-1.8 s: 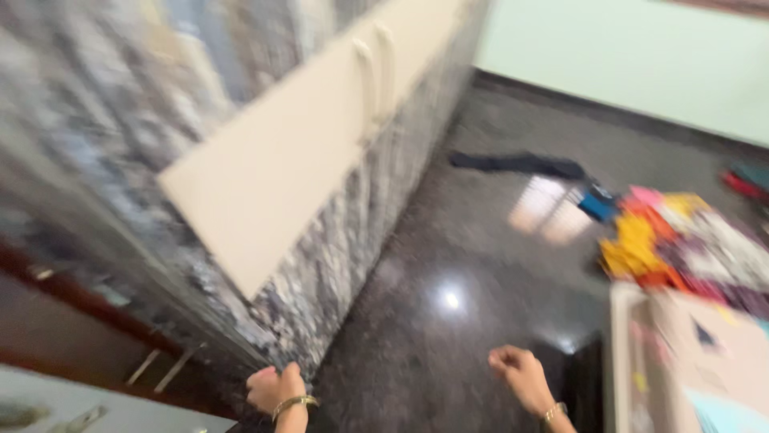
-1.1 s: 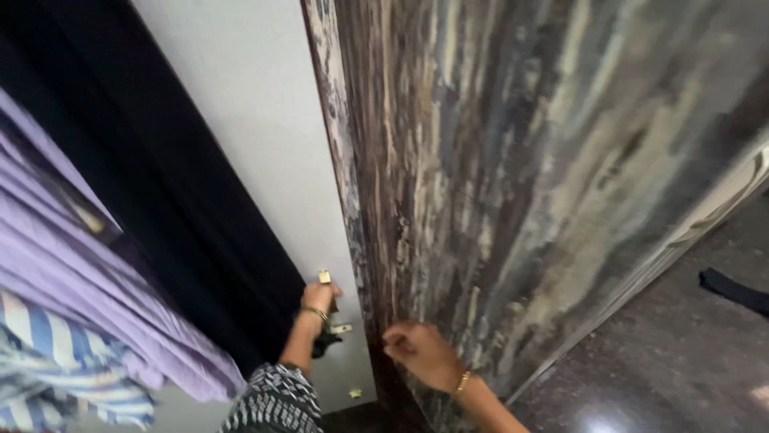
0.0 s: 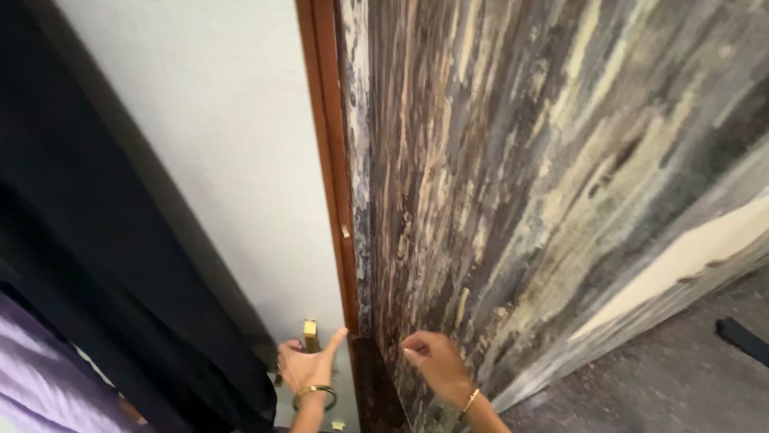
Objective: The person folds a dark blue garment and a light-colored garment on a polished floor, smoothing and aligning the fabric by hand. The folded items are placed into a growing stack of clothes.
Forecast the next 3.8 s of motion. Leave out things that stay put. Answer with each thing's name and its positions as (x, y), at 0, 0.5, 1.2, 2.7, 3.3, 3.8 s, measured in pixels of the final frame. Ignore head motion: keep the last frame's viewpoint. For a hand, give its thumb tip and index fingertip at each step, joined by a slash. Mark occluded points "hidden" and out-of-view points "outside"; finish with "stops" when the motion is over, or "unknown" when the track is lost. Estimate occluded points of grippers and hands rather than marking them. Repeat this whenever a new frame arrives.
white door with brass handle: (210, 204) (269, 205) hidden hidden hidden hidden
dark navy trousers: (747, 343) (747, 343) (747, 343) (747, 343) outside outside
left hand: (344, 331)/(298, 345) (366, 316)/(316, 322) outside (656, 362)/(648, 346) (666, 382)/(682, 370) (579, 349)/(559, 352)
right hand: (407, 351)/(404, 346) (411, 372)/(413, 363) outside outside (700, 397)/(682, 375) (703, 389)/(699, 381)

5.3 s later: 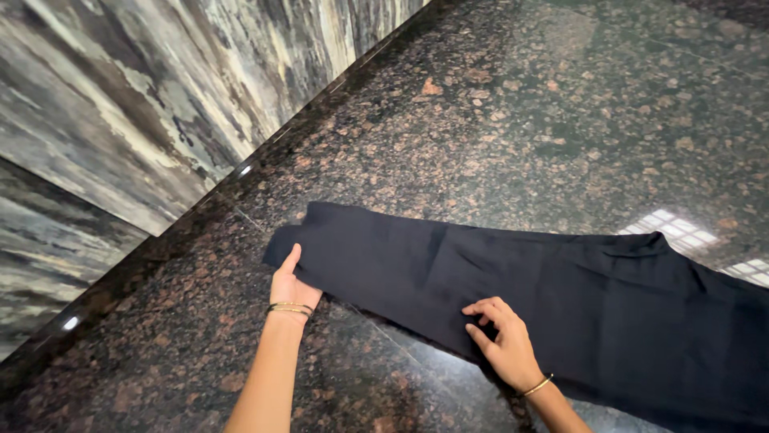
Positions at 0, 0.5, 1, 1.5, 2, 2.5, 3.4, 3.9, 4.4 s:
dark navy trousers: (571, 307) (564, 317) (539, 307) (517, 307) (560, 310) (601, 338) (560, 307) (547, 306) (546, 305)
left hand: (300, 247)/(313, 238) (326, 229)/(323, 246) (319, 296)/(296, 269) (301, 293)/(277, 275) (299, 256)/(273, 250) (418, 218)/(415, 197) (546, 368)/(567, 322) (541, 366)/(562, 320) (541, 372)/(562, 326)
right hand: (470, 330)/(467, 314) (384, 346)/(379, 302) (396, 290)/(402, 239) (341, 324)/(302, 297) (439, 311)/(437, 287) (503, 330)/(504, 303) (660, 338)/(669, 323) (666, 371)/(660, 383) (725, 426)/outside

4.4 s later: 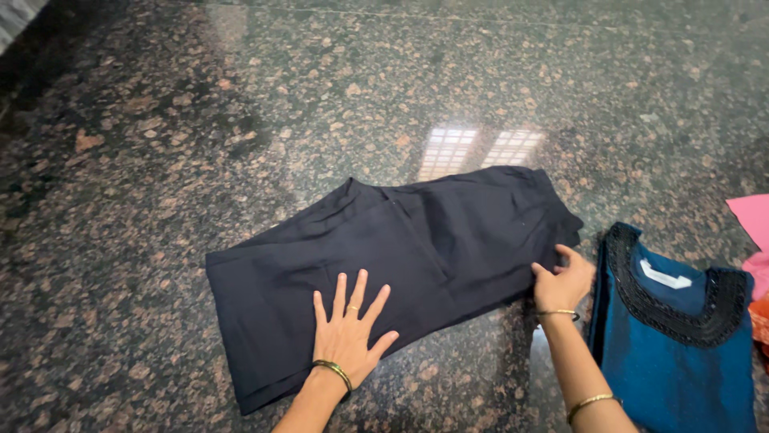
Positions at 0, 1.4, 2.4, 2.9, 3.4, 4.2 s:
dark navy trousers: (390, 267) (419, 287) (416, 295) (416, 290) (430, 267) (413, 214)
teal top with black beaded neckline: (673, 337) (673, 337) (673, 337) (673, 337) (673, 337) (637, 315)
left hand: (396, 332)/(388, 284) (373, 341)/(343, 291) (303, 330)/(305, 308) (481, 283)/(436, 246) (426, 338)/(413, 290) (508, 306)/(515, 269)
right hand: (549, 266)/(568, 249) (496, 263)/(489, 203) (417, 299)/(416, 257) (509, 255)/(465, 261) (484, 254)/(491, 221) (635, 328)/(657, 305)

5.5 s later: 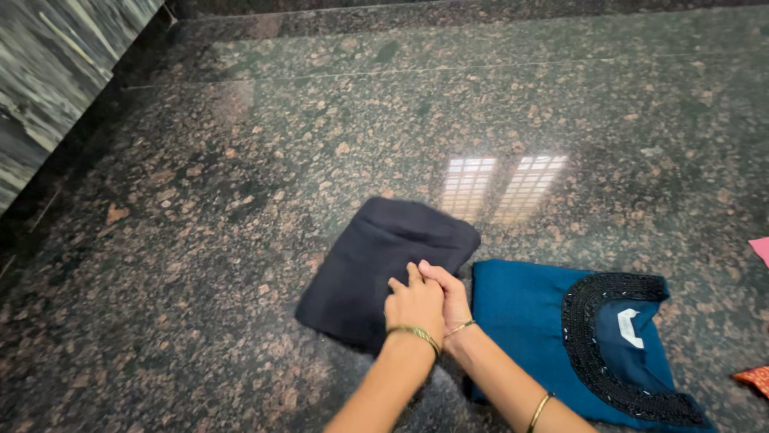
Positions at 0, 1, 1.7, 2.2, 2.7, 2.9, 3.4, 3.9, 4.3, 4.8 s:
dark navy trousers: (384, 267) outside (694, 357) (686, 375) (536, 285) (497, 304) (366, 306) (316, 384) (336, 381) (315, 391)
teal top with black beaded neckline: (571, 343) (514, 283) (524, 275) (501, 271) (566, 336) stops
left hand: (432, 298)/(425, 274) (488, 320)/(508, 280) (545, 333)/(561, 290) (572, 347)/(580, 304) (490, 270)/(532, 287) (434, 283)/(498, 289) (290, 252)/(371, 277) (124, 431)/(189, 420) outside/(180, 416) outside/(227, 401)
right hand: (432, 260)/(421, 269) outside (746, 407)/(732, 395) outside/(754, 382) (504, 336)/(526, 280) (464, 358)/(498, 284) (397, 314)/(383, 277) (430, 305)/(415, 278) outside/(282, 415) (382, 346)/(384, 330)

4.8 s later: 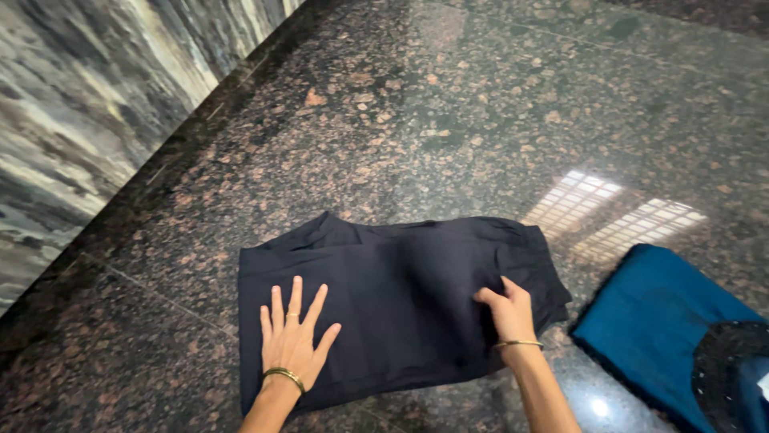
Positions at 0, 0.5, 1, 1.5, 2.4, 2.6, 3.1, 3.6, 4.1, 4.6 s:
dark navy trousers: (396, 307) (379, 307) (378, 301) (390, 302) (380, 320) (383, 305) (423, 295) (751, 308) outside outside
left hand: (337, 327)/(325, 283) (336, 321)/(323, 281) (337, 319)/(325, 277) (324, 310)/(312, 275) (356, 329)/(335, 260) (452, 301)/(418, 245) (416, 284)/(412, 268) (695, 242)/(710, 281) (761, 345)/outside (687, 392)/(682, 318)
right hand: (475, 291)/(475, 279) (486, 292)/(499, 240) (499, 287)/(517, 243) (514, 270)/(523, 263) (384, 323)/(383, 282) (442, 303)/(441, 282) (432, 291)/(433, 266) outside outside outside

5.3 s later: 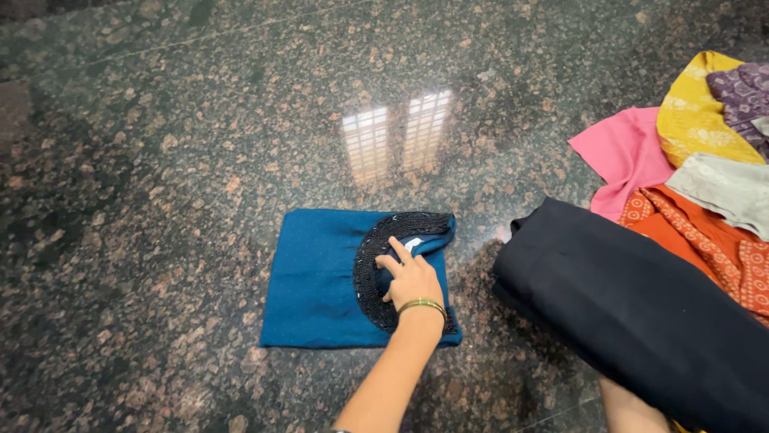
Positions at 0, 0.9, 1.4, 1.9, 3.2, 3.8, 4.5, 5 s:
dark navy trousers: (631, 315) (643, 319) (636, 314) (611, 320) (444, 208) stops
teal top with black beaded neckline: (358, 279) (364, 273) (361, 269) (377, 278) (338, 273) (388, 250) (384, 257) (392, 251)
left hand: (419, 274)/(406, 265) (426, 261)/(406, 249) (425, 264)/(409, 244) (344, 290)/(356, 238) (350, 239)/(355, 165) (367, 255)/(372, 207) (380, 291)/(379, 230) (369, 299)/(381, 244)
right hand: (620, 252)/(611, 228) (616, 251)/(608, 229) (607, 253)/(599, 232) (576, 266)/(568, 247) (519, 269)/(522, 258) (438, 270)/(439, 249) (447, 195)/(437, 178) (471, 191)/(461, 174)

